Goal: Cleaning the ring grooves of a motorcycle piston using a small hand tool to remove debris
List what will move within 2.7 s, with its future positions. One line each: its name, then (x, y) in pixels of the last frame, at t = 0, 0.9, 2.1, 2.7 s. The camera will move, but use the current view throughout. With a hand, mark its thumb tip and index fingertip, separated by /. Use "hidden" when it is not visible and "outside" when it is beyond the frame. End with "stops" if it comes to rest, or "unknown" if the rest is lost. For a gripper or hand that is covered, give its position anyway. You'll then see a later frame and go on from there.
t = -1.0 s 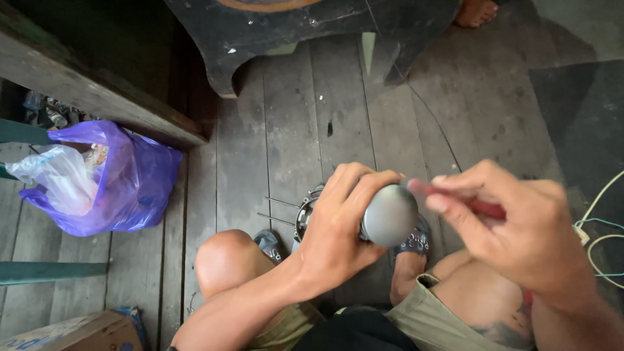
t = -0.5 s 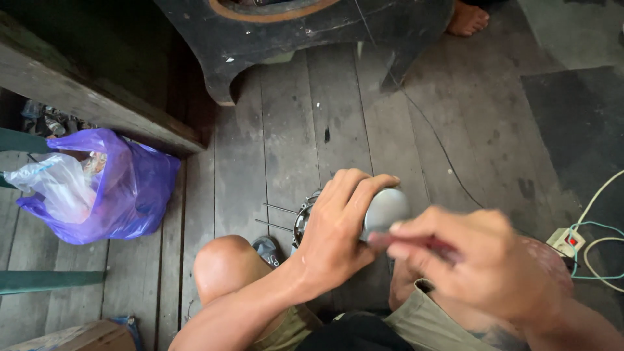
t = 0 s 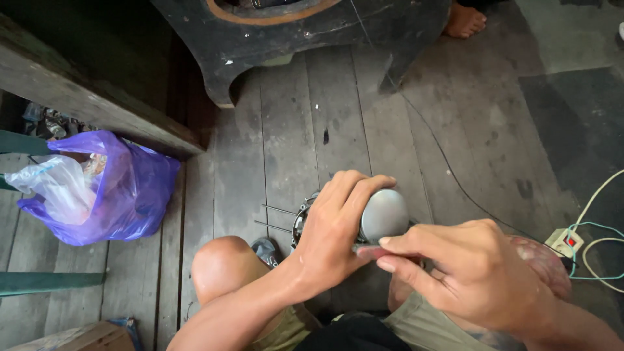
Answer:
gray metal piston: (384, 215) (373, 216) (372, 224) (362, 230)
small red hand tool: (402, 255) (414, 252) (455, 224) (438, 225)
left hand: (399, 244)/(389, 185) (408, 250)/(389, 193) (408, 254)/(390, 197) (368, 195)/(386, 199)
right hand: (385, 262)/(390, 252) (398, 257)/(403, 242) (433, 225)/(440, 212) (411, 225)/(411, 210)

